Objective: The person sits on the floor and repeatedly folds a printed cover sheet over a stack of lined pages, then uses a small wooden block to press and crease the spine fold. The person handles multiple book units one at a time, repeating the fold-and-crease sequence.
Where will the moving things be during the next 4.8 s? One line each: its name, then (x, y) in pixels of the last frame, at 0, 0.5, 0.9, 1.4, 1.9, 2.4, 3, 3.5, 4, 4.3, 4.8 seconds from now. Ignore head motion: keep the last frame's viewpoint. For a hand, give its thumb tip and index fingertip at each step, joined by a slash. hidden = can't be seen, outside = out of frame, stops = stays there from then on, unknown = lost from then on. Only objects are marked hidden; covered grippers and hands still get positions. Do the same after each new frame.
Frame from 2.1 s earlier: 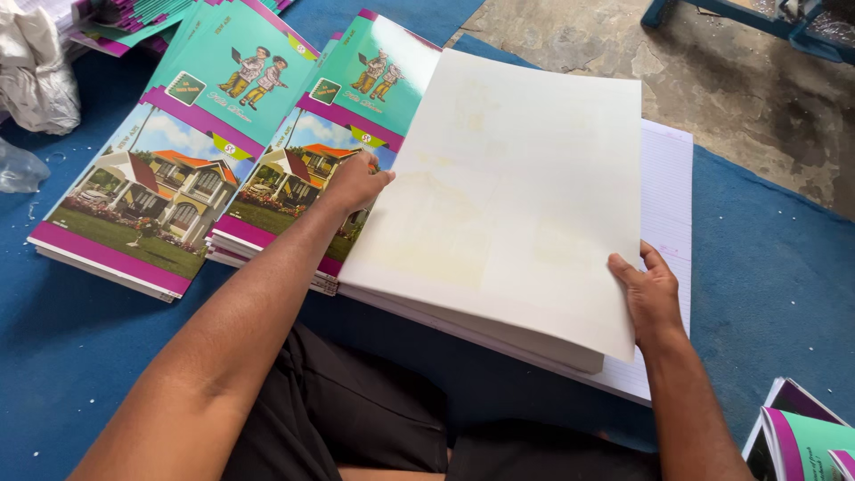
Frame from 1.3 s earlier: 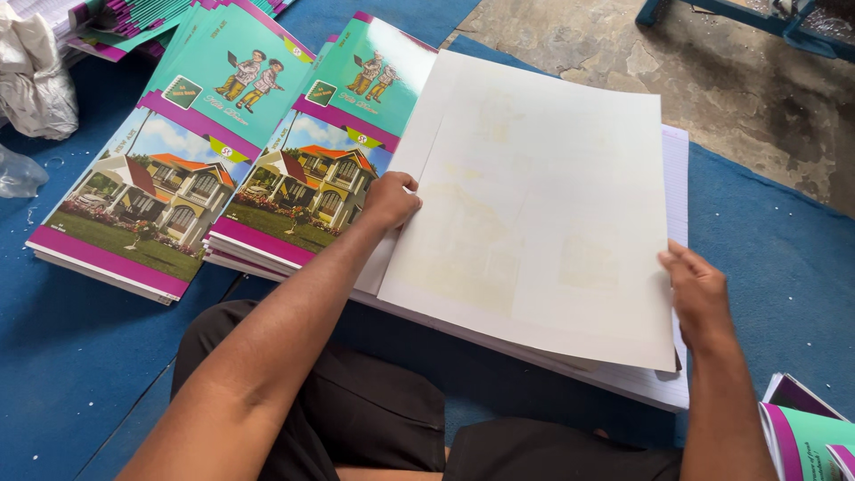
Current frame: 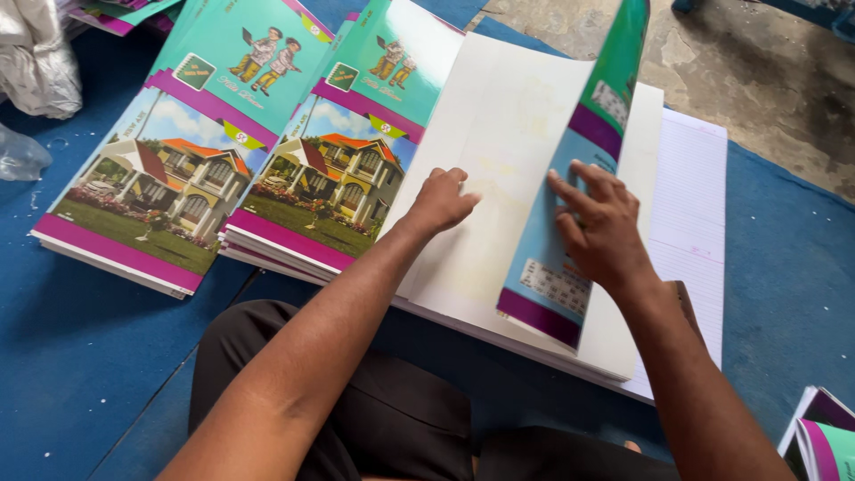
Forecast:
green and blue printed cover sheet: (568, 174) (538, 168) (533, 174) (524, 175) (518, 175) (519, 176) (525, 176) (519, 172) (520, 167) (525, 174) (526, 171)
left hand: (478, 196)/(463, 175) (501, 175)/(454, 174) (495, 173)/(458, 182) (471, 189)/(450, 174) (447, 178)/(447, 171) (451, 177)/(453, 172) (500, 221)/(509, 167) (509, 252)/(511, 176) stops
right hand: (564, 212)/(551, 180) (515, 201)/(514, 177) (544, 175)/(573, 139) (516, 185)/(549, 149) (509, 188)/(541, 152) (502, 188)/(536, 151) (526, 187)/(545, 152) (523, 193)/(546, 163) (524, 194)/(545, 164) (568, 199)/(573, 183) (674, 291)/(685, 277)

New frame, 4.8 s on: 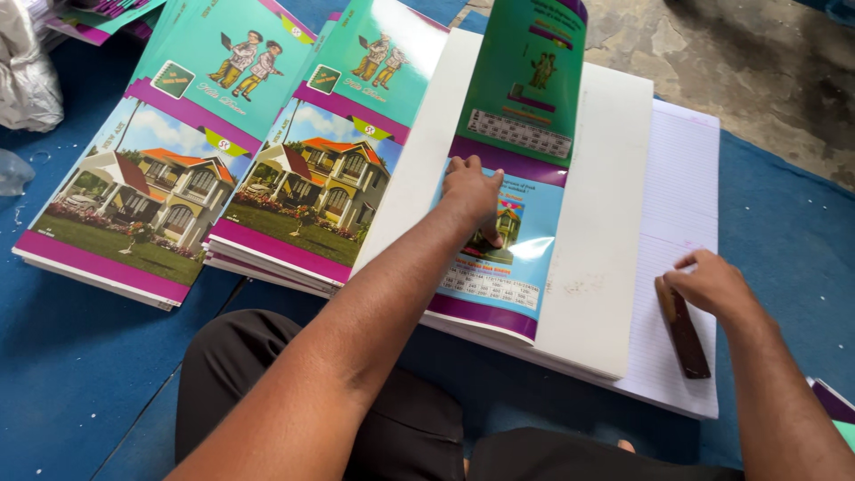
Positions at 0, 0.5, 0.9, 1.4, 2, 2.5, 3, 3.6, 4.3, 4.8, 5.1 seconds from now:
small brown wooden block: (683, 327) (685, 310) (611, 231) (555, 210) (563, 136) (576, 85) (584, 49) (571, 70) (561, 142) (546, 215) (535, 259)
right hand: (667, 283)/(679, 268) (668, 308)/(678, 303) (617, 246)/(608, 215) (565, 231)/(553, 202) (575, 163)/(568, 135) (588, 114)/(586, 86) (594, 81)/(598, 54) (582, 100)/(582, 73) (564, 164)/(560, 136) (552, 229)/(538, 203) (543, 273)/(528, 248)

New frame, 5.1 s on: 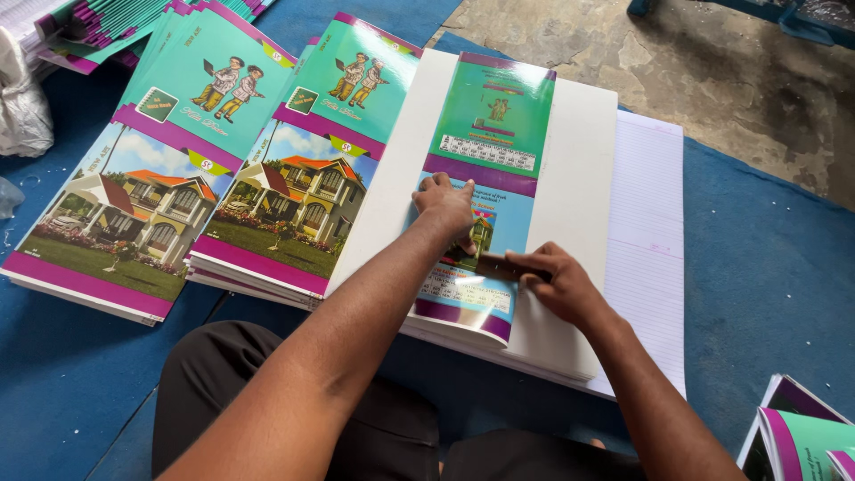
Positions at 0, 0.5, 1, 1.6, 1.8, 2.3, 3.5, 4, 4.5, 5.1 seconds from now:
green and blue printed cover sheet: (481, 184) (478, 190) (475, 188) (463, 179) (459, 171) (451, 118) (329, 152) stops
teal and blue printed cover sheet: (568, 207) (568, 207) (568, 207) (568, 207) (568, 207) (568, 207) (568, 207) (475, 213) (489, 229) (522, 232)
small brown wooden block: (510, 269) (511, 334) (613, 293) (638, 325) hidden hidden (597, 298) stops
left hand: (477, 256)/(470, 181) (472, 257)/(460, 194) (527, 273)/(503, 220) (499, 251)/(503, 204) (497, 238)/(509, 208) (435, 173)/(437, 151) (259, 168)/(256, 135) (380, 214)/(359, 179) (389, 205)/(360, 182) (413, 212)/(403, 192)
right hand: (522, 282)/(508, 258) (524, 329)/(499, 310) (607, 280)/(606, 264) (617, 275)/(636, 269) (582, 268)/(615, 260) (572, 279)/(594, 271) (570, 268)/(613, 264) (574, 265)/(599, 266) (608, 251)/(614, 237) (647, 256)/(656, 236)

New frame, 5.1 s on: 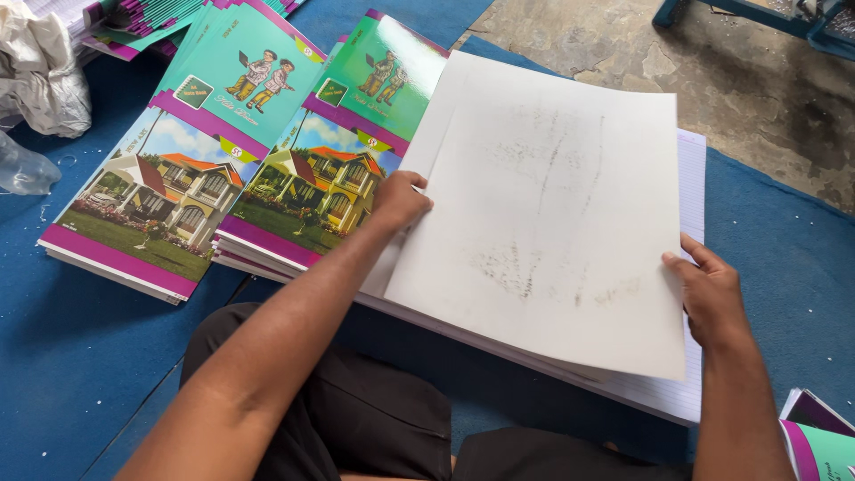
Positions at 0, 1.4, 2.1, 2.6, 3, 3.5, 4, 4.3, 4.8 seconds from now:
teal and blue printed cover sheet: (548, 220) (526, 179) (527, 183) (513, 189) (510, 192) (513, 192) (512, 184) (513, 180) (518, 180)
left hand: (431, 205)/(421, 184) (485, 202)/(445, 206) (476, 202)/(447, 206) (458, 213)/(448, 204) (447, 205)/(449, 203) (469, 212)/(472, 206) (499, 248)/(490, 204) (497, 256)/(491, 202) (498, 258)/(494, 198)
right hand: (665, 256)/(675, 237) (496, 213)/(496, 190) (535, 194)/(577, 156) (505, 198)/(543, 160) (499, 203)/(538, 164) (501, 205)/(536, 167) (501, 206)/(528, 172) (503, 204)/(532, 172) (551, 206)/(567, 181)

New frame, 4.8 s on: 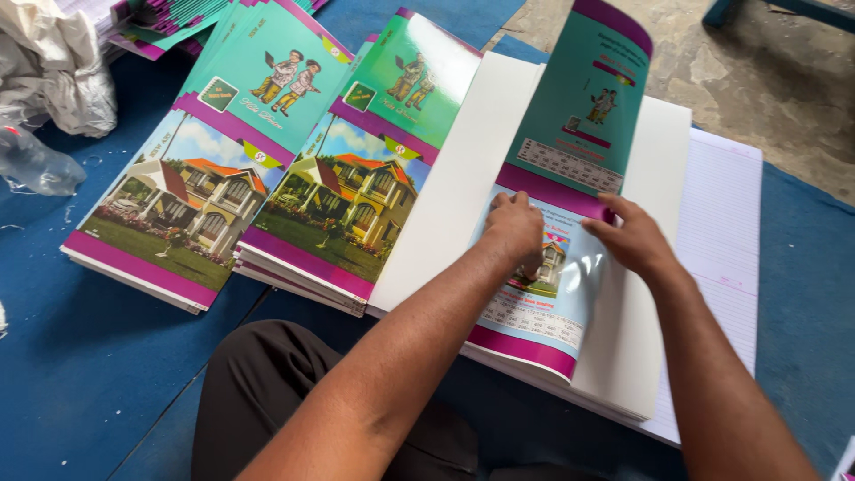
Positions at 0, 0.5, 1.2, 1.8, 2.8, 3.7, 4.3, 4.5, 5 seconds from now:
small brown wooden block: (687, 340) (687, 340) (636, 262) (599, 211) (626, 117) (630, 110) (611, 179) (603, 209) (583, 288)
left hand: (528, 278)/(526, 214) (527, 279)/(522, 219) (529, 278)/(526, 217) (523, 276)/(545, 209) (523, 274)/(541, 207) (529, 268)/(541, 209) (525, 270)/(545, 208) (524, 275)/(543, 211) (527, 272)/(533, 209)
right hand: (585, 223)/(602, 197) (690, 326)/(720, 313) (638, 273)/(623, 249) (610, 232)/(600, 199) (631, 141)/(639, 114) (637, 134)/(637, 108) (613, 199)/(609, 173) (604, 227)/(598, 200) (591, 297)/(574, 272)

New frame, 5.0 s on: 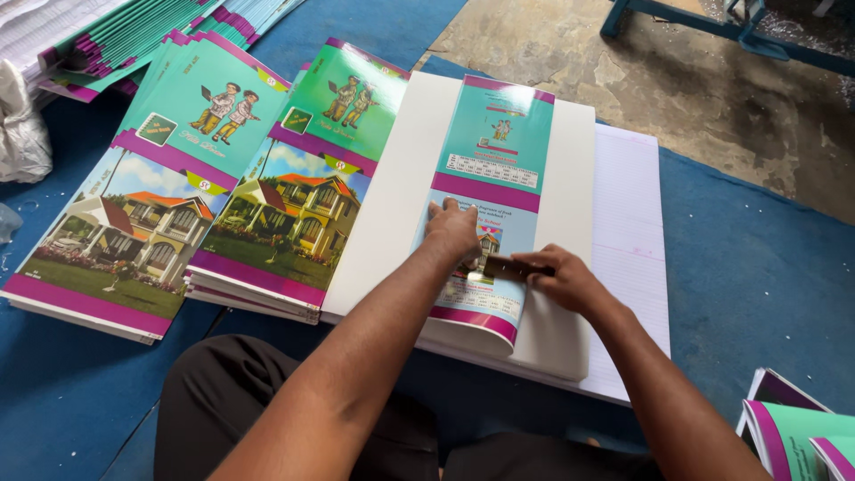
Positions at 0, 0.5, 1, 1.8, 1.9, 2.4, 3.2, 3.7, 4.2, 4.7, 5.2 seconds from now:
teal and blue printed cover sheet: (485, 203) (483, 205) (479, 203) (473, 194) (471, 189) (427, 139) (318, 163) (314, 171) stops
white-backed cover sheet: (564, 220) (564, 220) (564, 220) (564, 220) (564, 220) (564, 220) (564, 220) (462, 219) (465, 223) (485, 221) (497, 224)
small brown wooden block: (517, 270) (516, 332) (527, 330) (635, 320) (636, 332) (639, 319) stops
left hand: (472, 265)/(472, 207) (470, 263)/(469, 210) (503, 259)/(500, 219) (508, 253)/(507, 208) (510, 233)/(505, 189) (417, 154)/(410, 121) (245, 163)/(254, 149) (244, 182)/(235, 153) (321, 187)/(319, 171) (379, 213)/(369, 199) (405, 224)/(399, 209)
right hand: (532, 281)/(515, 260) (533, 336)/(504, 320) (543, 338)/(515, 318) (629, 293)/(643, 281) (611, 279)/(627, 273) (568, 279)/(589, 280) (559, 280)/(590, 283) (559, 278)/(591, 265) (579, 265)/(590, 248) (591, 268)/(612, 245) (619, 235)/(617, 211)

